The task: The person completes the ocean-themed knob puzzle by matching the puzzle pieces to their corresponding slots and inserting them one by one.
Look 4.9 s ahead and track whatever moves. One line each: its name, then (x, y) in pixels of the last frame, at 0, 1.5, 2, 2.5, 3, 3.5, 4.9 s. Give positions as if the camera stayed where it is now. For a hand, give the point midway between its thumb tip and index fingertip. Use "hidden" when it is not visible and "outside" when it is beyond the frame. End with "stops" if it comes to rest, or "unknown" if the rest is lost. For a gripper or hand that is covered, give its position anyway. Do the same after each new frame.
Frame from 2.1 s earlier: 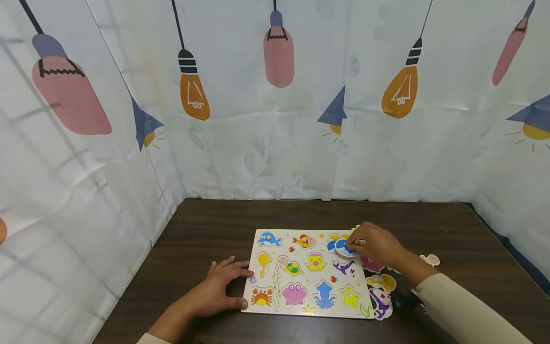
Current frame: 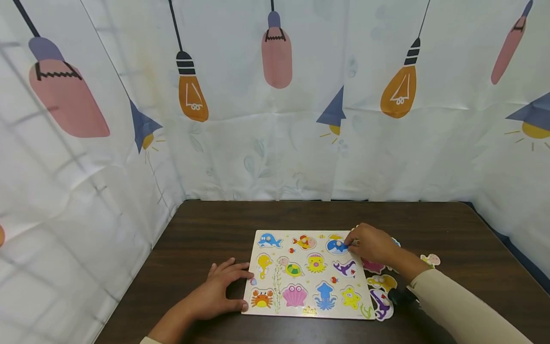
yellow seahorse puzzle piece: (382, 282) (378, 282) (387, 272) (391, 270) (388, 268) (369, 261) (332, 254)
right hand: (340, 252) (373, 286) (379, 284) (385, 279) (381, 274) (362, 266) (324, 261)

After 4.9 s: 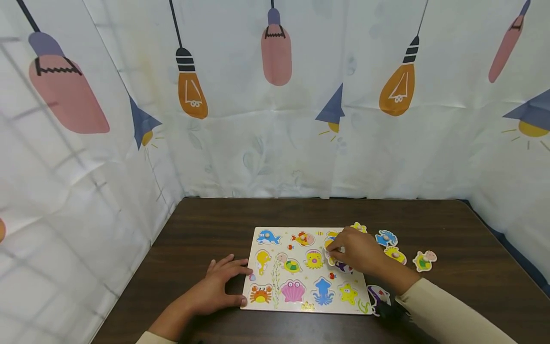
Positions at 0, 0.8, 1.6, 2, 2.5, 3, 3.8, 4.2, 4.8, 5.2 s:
yellow seahorse puzzle piece: (330, 250) (314, 253) (302, 253) (294, 253) (287, 256) (280, 259) (268, 263) (263, 263) stops
right hand: (322, 258) (305, 259) (293, 259) (286, 259) (277, 262) (270, 264) (258, 266) (253, 266) stops

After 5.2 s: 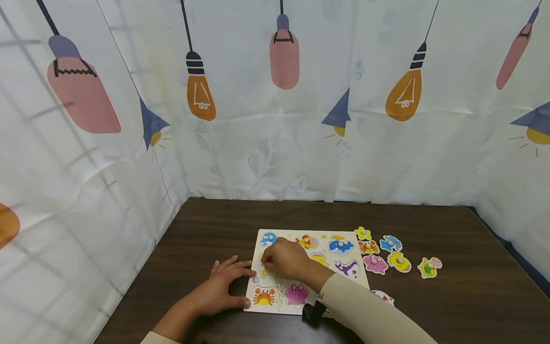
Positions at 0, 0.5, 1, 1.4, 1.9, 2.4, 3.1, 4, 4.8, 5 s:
right hand: (254, 268) (275, 268) (296, 272) (316, 273) (335, 273) (359, 271) (391, 268) (416, 261) (424, 268) (422, 268)

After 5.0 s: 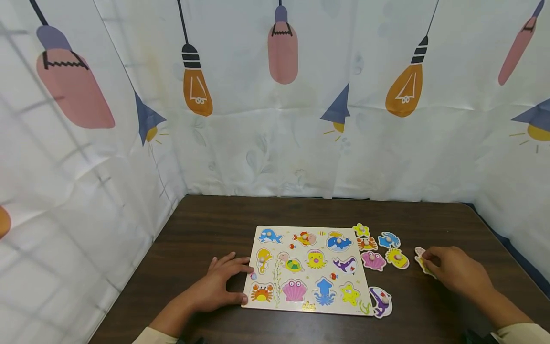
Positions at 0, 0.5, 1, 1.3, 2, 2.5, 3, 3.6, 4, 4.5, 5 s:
green turtle puzzle piece: (425, 261) (410, 258) (398, 256) (391, 256) (373, 257) (360, 256) (350, 256) (338, 257) (331, 258) (321, 257) (312, 259)
right hand: (420, 265) (408, 265) (395, 264) (388, 265) (369, 264) (357, 264) (345, 263) (333, 264) (324, 264) (314, 264) (305, 264)

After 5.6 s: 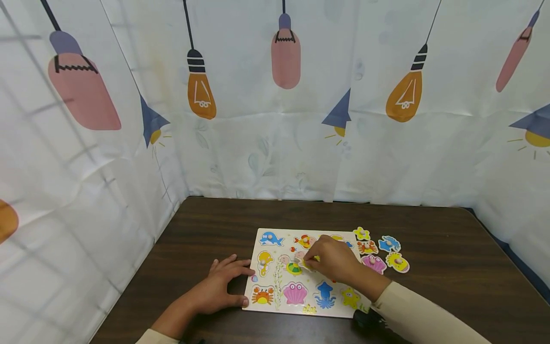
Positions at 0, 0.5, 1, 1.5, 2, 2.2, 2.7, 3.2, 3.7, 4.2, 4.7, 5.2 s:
green turtle puzzle piece: (305, 262) (298, 262) (292, 265) stops
right hand: (298, 267) (291, 268) (285, 269) (282, 270) (280, 272) (280, 271) (288, 273) (306, 272) (321, 271) (342, 270) (359, 266) (378, 262)

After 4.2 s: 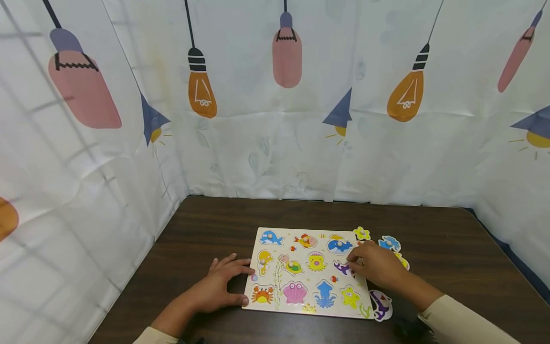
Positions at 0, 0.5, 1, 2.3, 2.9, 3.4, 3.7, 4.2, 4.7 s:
yellow octopus puzzle piece: (402, 261) (402, 261) (402, 261) (398, 263) (396, 265) (394, 262) (391, 259) (376, 259) (365, 259)
right hand: (342, 269) (359, 266) (378, 262) (394, 265) (391, 270) (389, 268) (386, 265) (372, 264) (360, 264)

